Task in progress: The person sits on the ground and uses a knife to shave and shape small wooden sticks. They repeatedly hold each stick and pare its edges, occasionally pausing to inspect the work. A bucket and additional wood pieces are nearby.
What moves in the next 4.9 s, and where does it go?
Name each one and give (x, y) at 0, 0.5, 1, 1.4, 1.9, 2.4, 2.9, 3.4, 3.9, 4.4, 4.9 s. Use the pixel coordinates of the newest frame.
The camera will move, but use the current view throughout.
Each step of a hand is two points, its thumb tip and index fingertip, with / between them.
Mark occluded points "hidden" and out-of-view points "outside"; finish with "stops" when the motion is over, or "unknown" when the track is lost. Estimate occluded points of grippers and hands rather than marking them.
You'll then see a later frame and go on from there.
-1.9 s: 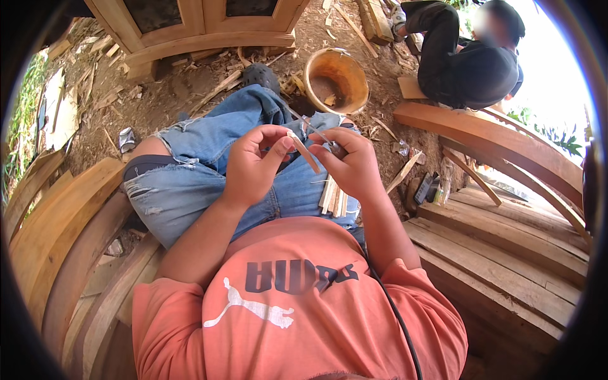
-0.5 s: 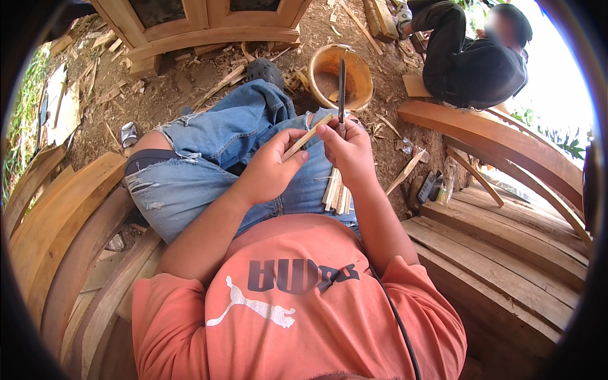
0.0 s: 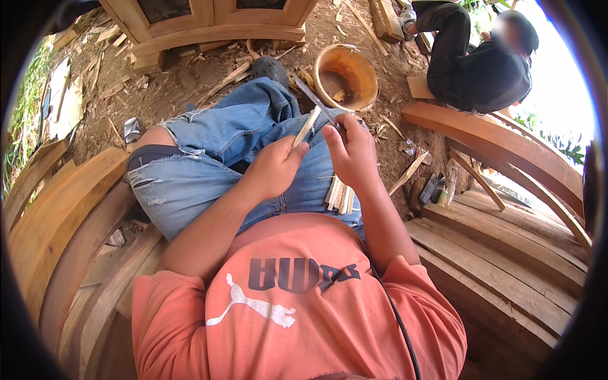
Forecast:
knife with steel blade: (320, 105) (295, 141) (298, 132) (300, 125) (300, 120) (294, 122) (300, 120) (329, 105) (360, 90) (350, 95) (301, 135)
small pale wooden stick: (304, 131) (304, 132) (303, 129) (304, 123) (297, 124) (294, 124) (304, 127) (298, 123) (319, 132) (314, 128) (311, 130)
left hand: (306, 145)/(297, 157) (297, 149)/(290, 158) (296, 142)/(291, 144) (296, 141)/(285, 134) (300, 134)/(291, 127) (294, 132)/(289, 126) (301, 138)/(297, 135) (291, 134)/(284, 133) (312, 147)/(305, 130) (300, 134)/(306, 154) (297, 138)/(308, 152)
right hand: (324, 128)/(331, 127) (307, 151)/(317, 151) (310, 142)/(323, 143) (310, 137)/(323, 142) (312, 134)/(320, 140) (308, 137)/(316, 148) (307, 136)/(308, 147) (385, 109)/(373, 124) (334, 115)/(335, 104) (333, 114)/(336, 114) (311, 146)/(320, 147)

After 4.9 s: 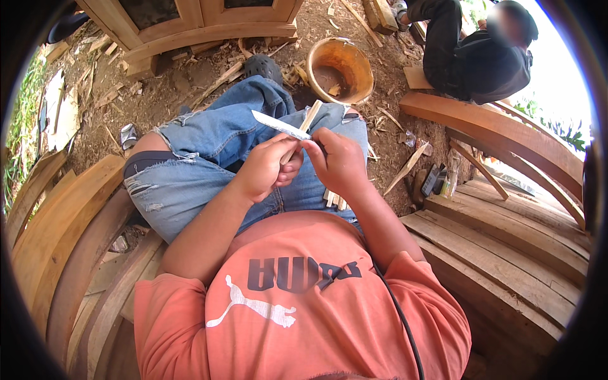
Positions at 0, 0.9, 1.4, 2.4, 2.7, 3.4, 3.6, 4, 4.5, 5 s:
knife with steel blade: (295, 132) (292, 131) (314, 120) (298, 131) (311, 115) (296, 132) (298, 130) (346, 85) (301, 119) (292, 131)
right hand: (306, 143)/(315, 144) (301, 139)/(315, 140) (318, 128)/(338, 127) (310, 137)/(322, 141) (316, 128)/(332, 136) (313, 133)/(328, 140) (309, 137)/(325, 140) (348, 101)/(355, 114) (306, 138)/(320, 146) (303, 143)/(314, 147)

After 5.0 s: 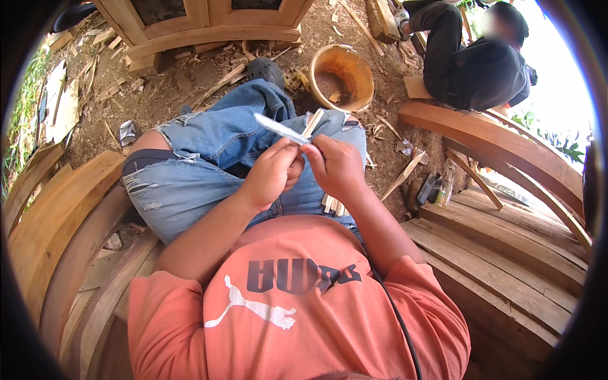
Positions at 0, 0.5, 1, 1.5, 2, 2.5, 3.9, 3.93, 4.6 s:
knife with steel blade: (294, 136) (298, 131) (292, 141) (304, 121) (398, 91) (294, 132) (307, 110) (313, 107) (275, 140)
small pale wooden stick: (306, 133) (306, 131) (305, 132) (306, 120) (283, 125) (302, 136) (291, 137) (291, 137) (280, 127)
left hand: (294, 144)/(307, 150) (294, 141)/(301, 153) (294, 139)/(300, 151) (293, 135)/(299, 148) (269, 135)/(275, 151) (287, 143)/(293, 162) (281, 150)/(282, 162) (281, 150)/(281, 160) (269, 142)/(279, 154)
right hand: (304, 148)/(315, 153) (309, 141)/(321, 146) (301, 151)/(320, 154) (311, 134)/(328, 138) (391, 104)/(392, 115) (300, 146)/(315, 145) (297, 133)/(299, 126) (297, 133)/(298, 125) (284, 150)/(299, 147)

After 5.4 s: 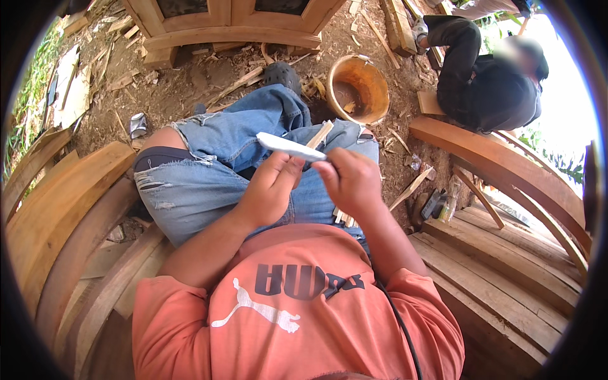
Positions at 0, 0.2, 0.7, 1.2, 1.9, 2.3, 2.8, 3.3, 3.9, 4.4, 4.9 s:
knife with steel blade: (307, 153) (296, 158) (312, 157) (384, 98) (345, 134) (363, 114) (362, 128) (319, 186) (344, 198) (304, 184) (350, 134)
small pale wooden stick: (313, 143) (314, 146) (314, 144) (320, 163) (315, 154) (318, 159) (315, 161) (327, 180) (332, 201) (310, 169) (306, 170)
left hand: (297, 157)/(305, 169) (296, 161)/(307, 174) (297, 153)/(303, 175) (299, 165)/(301, 189) (302, 163)/(306, 179) (303, 171)/(304, 186) (304, 177)/(300, 180) (318, 204)/(323, 203) (325, 220)/(329, 227) (302, 192)/(308, 197) (302, 185)/(299, 199)
right hand: (315, 160)/(334, 163) (302, 167)/(323, 169) (324, 160)/(342, 163) (379, 117)/(382, 130) (352, 147)/(363, 156) (361, 133)/(366, 146) (366, 146)/(368, 157) (329, 202)/(341, 202) (349, 213)/(356, 210) (314, 195)/(329, 196) (357, 150)/(365, 155)

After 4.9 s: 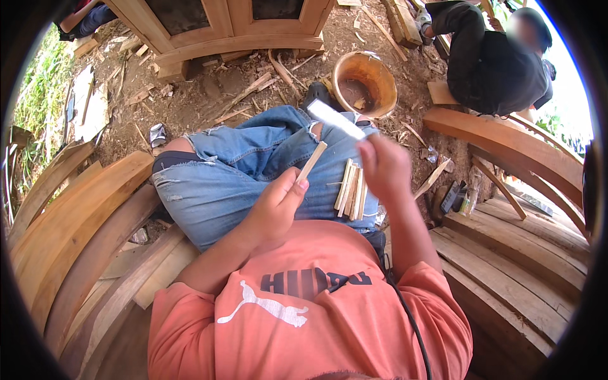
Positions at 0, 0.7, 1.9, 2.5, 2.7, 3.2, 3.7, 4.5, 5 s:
knife with steel blade: (350, 128) (319, 149) (289, 174) (381, 101) (307, 169) (294, 175) (304, 156) (298, 160) (370, 84)
small pale wooden stick: (309, 165) (290, 171) (304, 158) (306, 165) (311, 158) (311, 161) (306, 151) (296, 146) (302, 159)
left hand: (305, 180)/(304, 194) (278, 171)/(288, 182) (291, 170)/(301, 181) (293, 178)/(299, 191) (288, 169)/(302, 185) (291, 167)/(301, 176) (286, 167)/(293, 171) (278, 161)/(288, 166) (282, 171)/(286, 176)
right hand: (357, 143)/(368, 147) (306, 172)/(305, 161) (297, 182)/(313, 177) (381, 117)/(387, 128) (316, 175)/(333, 171) (303, 183)/(317, 177) (311, 166)/(329, 168) (309, 166)/(327, 168) (370, 102)/(375, 116)

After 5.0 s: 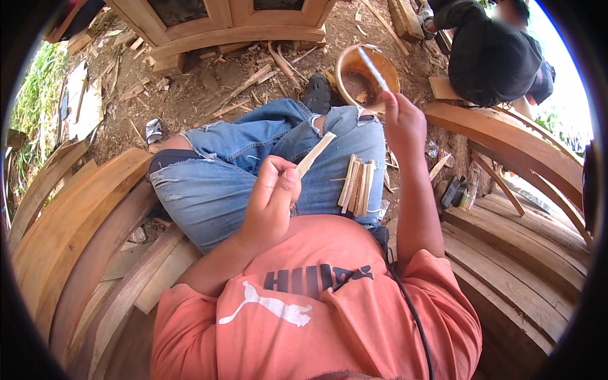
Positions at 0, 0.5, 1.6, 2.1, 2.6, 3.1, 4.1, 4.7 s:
knife with steel blade: (380, 80) (343, 103) (357, 105) (336, 111) (329, 127) (345, 118) (301, 160) (297, 162)
small pale wooden stick: (312, 157) (306, 156) (302, 154) (297, 150) (291, 148) (318, 164) (294, 142) (300, 145)
left hand: (290, 168)/(294, 174) (286, 166)/(291, 171) (282, 165)/(288, 170) (280, 163)/(286, 167) (279, 160)/(284, 166) (300, 177)/(302, 177) (290, 164)/(298, 166) (287, 166)/(300, 168)
right hand: (379, 98)/(383, 113) (345, 122)/(356, 134) (358, 122)/(365, 136) (350, 131)/(351, 139) (343, 141)/(350, 149) (356, 137)/(359, 147) (314, 175)/(323, 167) (308, 174)/(321, 169)

